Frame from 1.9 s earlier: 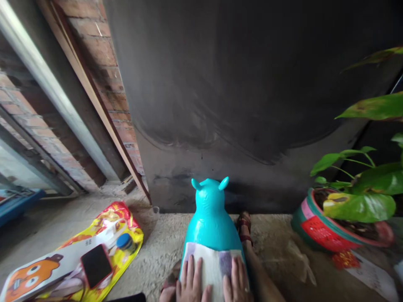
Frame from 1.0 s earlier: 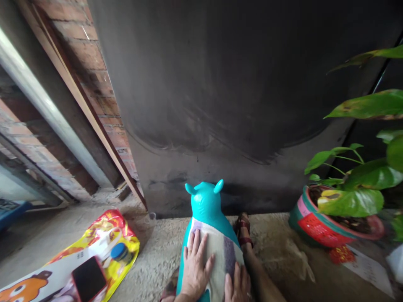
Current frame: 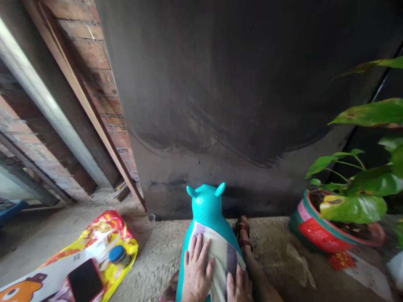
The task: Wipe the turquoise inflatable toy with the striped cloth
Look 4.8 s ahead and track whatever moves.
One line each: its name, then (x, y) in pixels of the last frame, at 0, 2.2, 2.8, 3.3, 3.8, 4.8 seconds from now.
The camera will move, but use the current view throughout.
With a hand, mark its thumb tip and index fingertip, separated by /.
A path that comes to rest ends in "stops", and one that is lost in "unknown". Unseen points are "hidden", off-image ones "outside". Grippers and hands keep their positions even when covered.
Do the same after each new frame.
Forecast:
white and purple striped cloth: (216, 258) (205, 262) (208, 266) (207, 254) (214, 254) (213, 275)
turquoise inflatable animal toy: (210, 235) (210, 235) (210, 235) (210, 235) (210, 226) (215, 238)
right hand: (230, 273)/(237, 263) (207, 273)/(211, 252) (209, 282)/(213, 265) (211, 260)/(216, 244) (221, 185)/(224, 191) unknown

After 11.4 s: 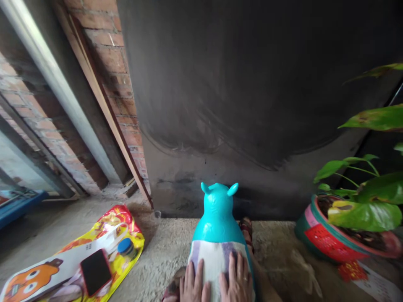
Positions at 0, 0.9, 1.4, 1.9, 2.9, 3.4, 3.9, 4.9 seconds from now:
white and purple striped cloth: (217, 266) (227, 267) (222, 248) (227, 262) (218, 265) (216, 243) (218, 272) (226, 261)
left hand: (203, 282)/(200, 263) (218, 278)/(219, 256) (220, 251)/(217, 233) (216, 264)/(219, 248) (202, 274)/(199, 257) (203, 252)/(199, 238) (207, 275)/(203, 255) (216, 268)/(215, 248)
right hand: (222, 271)/(231, 255) (238, 294)/(244, 274) (236, 232)/(237, 222) (224, 285)/(240, 275) (217, 278)/(230, 259) (217, 253)/(225, 236) (232, 265)/(238, 250) (239, 273)/(239, 262)

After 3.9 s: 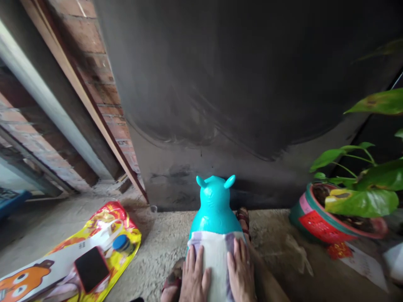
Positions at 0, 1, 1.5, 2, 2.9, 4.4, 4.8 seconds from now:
white and purple striped cloth: (217, 263) (224, 251) (216, 238) (218, 259) (216, 267) (215, 265) (213, 269)
left hand: (206, 266)/(201, 247) (215, 260)/(213, 240) (211, 242)/(207, 226) (208, 271)/(204, 251) (201, 280)/(197, 261) outside/(191, 296) outside
right hand: (230, 256)/(236, 240) (237, 262)/(237, 251) (228, 233)/(234, 224) (226, 265)/(233, 252) (223, 288)/(232, 267) outside outside

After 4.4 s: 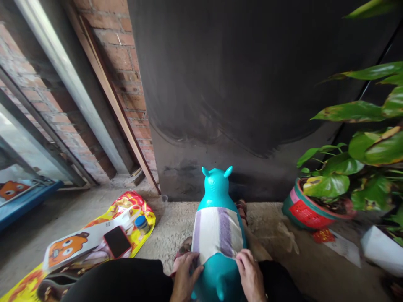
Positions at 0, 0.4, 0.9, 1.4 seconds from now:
white and purple striped cloth: (217, 234) (216, 234) (222, 252) (217, 231)
left hand: (202, 266)/(199, 256) (195, 261)/(196, 261) (184, 235)/(189, 235) (199, 218)/(201, 211)
right hand: (239, 259)/(237, 260) (243, 258)/(240, 253) (256, 240)/(250, 237) (234, 210)/(237, 202)

